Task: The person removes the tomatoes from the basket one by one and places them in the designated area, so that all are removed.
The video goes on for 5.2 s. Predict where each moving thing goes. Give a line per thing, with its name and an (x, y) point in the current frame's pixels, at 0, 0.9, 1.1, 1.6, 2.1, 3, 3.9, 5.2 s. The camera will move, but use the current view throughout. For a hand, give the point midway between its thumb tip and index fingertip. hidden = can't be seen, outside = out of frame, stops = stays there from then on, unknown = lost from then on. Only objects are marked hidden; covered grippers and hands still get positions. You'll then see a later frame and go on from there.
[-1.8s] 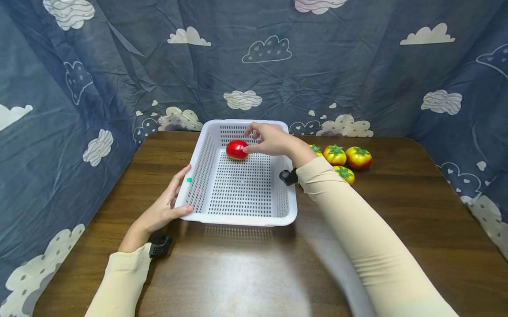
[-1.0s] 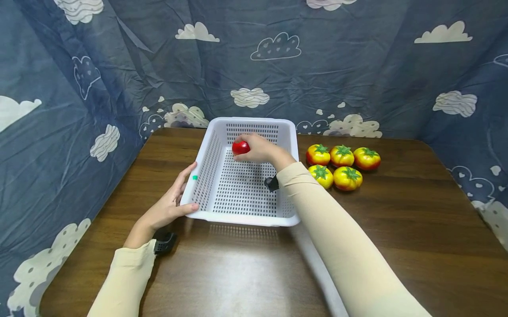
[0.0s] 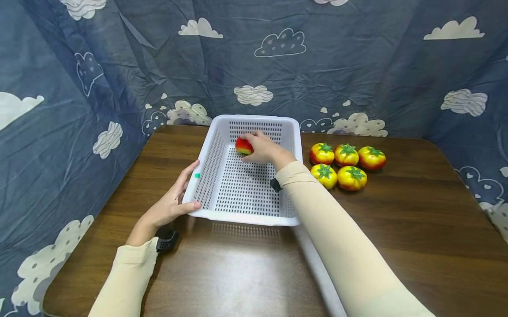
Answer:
red and yellow tomato with green stem: (245, 146) (240, 150) (240, 150) (235, 159) (235, 160) (234, 165) (241, 165) (262, 159)
right hand: (248, 149) (247, 153) (247, 153) (243, 159) (242, 161) (241, 166) (249, 163) (271, 155)

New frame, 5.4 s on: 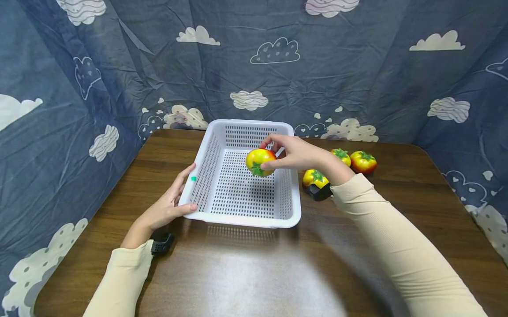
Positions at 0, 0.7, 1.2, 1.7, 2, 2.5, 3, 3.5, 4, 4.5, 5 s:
red and yellow tomato with green stem: (260, 162) (272, 163) (283, 162) (292, 163) (296, 164) (313, 163) (325, 166) (336, 171) (345, 176) (358, 177) (369, 180)
right hand: (269, 159) (281, 160) (293, 158) (302, 158) (307, 160) (323, 159) (336, 163) (347, 168) (357, 172) (370, 173) (382, 177)

